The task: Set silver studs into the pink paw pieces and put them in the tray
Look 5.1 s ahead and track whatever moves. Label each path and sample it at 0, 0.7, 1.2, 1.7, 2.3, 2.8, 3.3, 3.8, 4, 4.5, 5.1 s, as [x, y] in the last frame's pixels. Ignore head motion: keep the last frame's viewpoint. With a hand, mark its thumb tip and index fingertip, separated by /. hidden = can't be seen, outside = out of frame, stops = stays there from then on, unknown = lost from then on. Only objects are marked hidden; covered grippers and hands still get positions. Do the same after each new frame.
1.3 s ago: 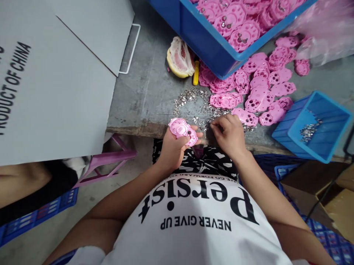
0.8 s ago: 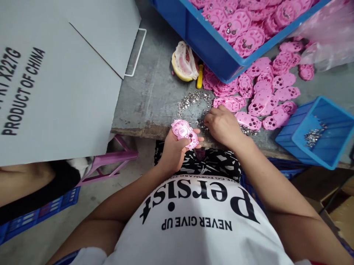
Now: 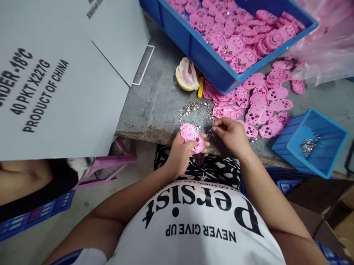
pink paw piece with studs: [192, 138] [201, 143] [202, 144] [196, 152] [194, 152] [184, 131] [196, 135] [169, 132] [167, 131] [178, 129] [167, 122]
left hand: [200, 143]/[196, 130] [204, 135]/[206, 134] [204, 135]/[206, 135] [204, 156]/[200, 147] [197, 161]/[200, 151] [195, 133]/[189, 128] [213, 140]/[200, 131] [180, 131]/[171, 127] [177, 130]/[170, 127] [188, 128]/[183, 124] [177, 123]/[170, 117]
right hand: [213, 128]/[211, 127] [205, 147]/[208, 148] [203, 147]/[209, 150] [200, 124]/[200, 123] [198, 120]/[196, 120] [199, 131]/[201, 133] [208, 138]/[208, 140] [205, 121]/[201, 119] [193, 122]/[192, 123] [195, 128]/[195, 126] [202, 124]/[204, 126]

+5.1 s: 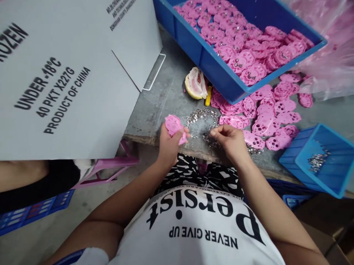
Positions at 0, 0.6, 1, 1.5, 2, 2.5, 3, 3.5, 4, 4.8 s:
pink paw piece with studs: [175, 128] [183, 117] [180, 123] [194, 125] [168, 121] [176, 127] [178, 108] [177, 116] [173, 128] [170, 130]
left hand: [185, 129]/[178, 123] [188, 116]/[183, 114] [185, 122]/[182, 120] [199, 124]/[196, 121] [174, 119]/[167, 117] [185, 125]/[178, 122] [183, 106]/[177, 105] [183, 113]/[177, 112] [181, 127]/[175, 124] [178, 129]/[170, 125]
right hand: [210, 131]/[212, 134] [202, 126]/[193, 120] [213, 138]/[202, 133] [220, 127]/[211, 125] [205, 153]/[192, 149] [202, 141]/[193, 133] [209, 127]/[202, 119] [209, 133]/[205, 132] [202, 134]/[201, 137] [189, 134]/[191, 137]

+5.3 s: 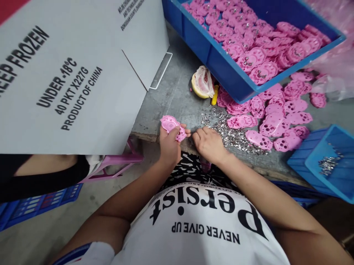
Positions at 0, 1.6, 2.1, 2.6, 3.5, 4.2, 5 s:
pink paw piece with studs: [173, 127] [191, 118] [190, 119] [188, 120] [187, 119] [204, 133] [213, 131]
left hand: [182, 126]/[176, 123] [200, 117]/[193, 115] [199, 120]/[192, 116] [198, 121]/[188, 115] [196, 119]/[188, 114] [220, 136]/[207, 129] [218, 134]/[217, 118]
right hand: [196, 136]/[195, 140] [237, 124]/[231, 120] unknown

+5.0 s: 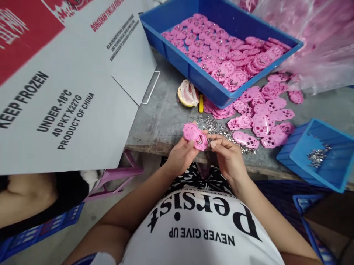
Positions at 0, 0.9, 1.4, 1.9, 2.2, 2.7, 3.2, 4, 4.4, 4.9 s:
pink paw piece with studs: [195, 136] [199, 144] [199, 144] [190, 140] [189, 139] [196, 143] stops
flat pink paw piece: [246, 139] [246, 139] [246, 139] [245, 138] [244, 137] [245, 137] [253, 119] stops
left hand: [197, 139]/[198, 125] [209, 156]/[199, 138] [210, 156]/[201, 138] [193, 143]/[192, 129] [197, 144]/[192, 132] [204, 149]/[199, 138] [203, 150]/[199, 138] stops
right hand: [210, 143]/[213, 148] [206, 144]/[209, 150] [205, 144]/[210, 147] [241, 140]/[243, 136] [242, 140]/[243, 136] [241, 139]/[243, 133] [256, 114]/[256, 110] [222, 136]/[220, 139] [227, 136]/[225, 135] [223, 144]/[221, 137]

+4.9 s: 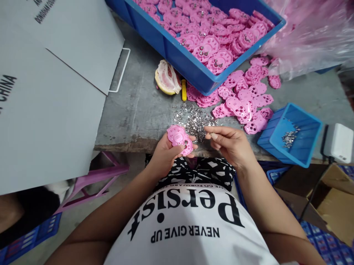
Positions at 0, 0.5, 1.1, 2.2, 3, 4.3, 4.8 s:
pink paw piece with studs: [180, 140] [175, 140] [175, 139] [181, 139] [183, 140] [195, 142] [187, 145]
left hand: [188, 147]/[184, 131] [184, 147]/[180, 132] [184, 144]/[179, 132] [189, 146]/[186, 130] [191, 140]/[188, 133] [204, 143]/[199, 135] [196, 145]/[192, 138]
right hand: [209, 136]/[206, 129] [206, 129]/[201, 127] [206, 125]/[206, 127] [208, 133]/[209, 133] [203, 132]/[204, 134] [281, 130]/[275, 129] [274, 132]/[270, 130]

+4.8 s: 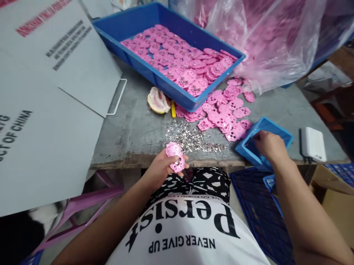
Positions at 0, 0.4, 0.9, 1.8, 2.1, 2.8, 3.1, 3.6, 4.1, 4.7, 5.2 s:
pink paw piece with studs: [175, 156] [165, 157] [135, 178] [119, 186] [111, 173] [126, 79] [133, 88] [121, 110] [134, 93] [138, 121] [120, 123]
small blue plastic bin: [264, 143] [262, 143] [157, 164] [154, 94] [200, 104] [265, 118] [251, 124] stops
left hand: [183, 156]/[180, 150] [173, 157]/[170, 150] [139, 176]/[141, 170] [123, 184]/[127, 175] [112, 167]/[118, 160] [122, 71]/[124, 71] [133, 83]/[135, 81] [123, 105]/[125, 104] [137, 91]/[137, 87] [139, 120]/[140, 116] [120, 121]/[122, 115]
right hand: [255, 138]/[252, 137] [257, 165]/[257, 162] [204, 192]/[196, 198] [182, 120]/[179, 113] unknown

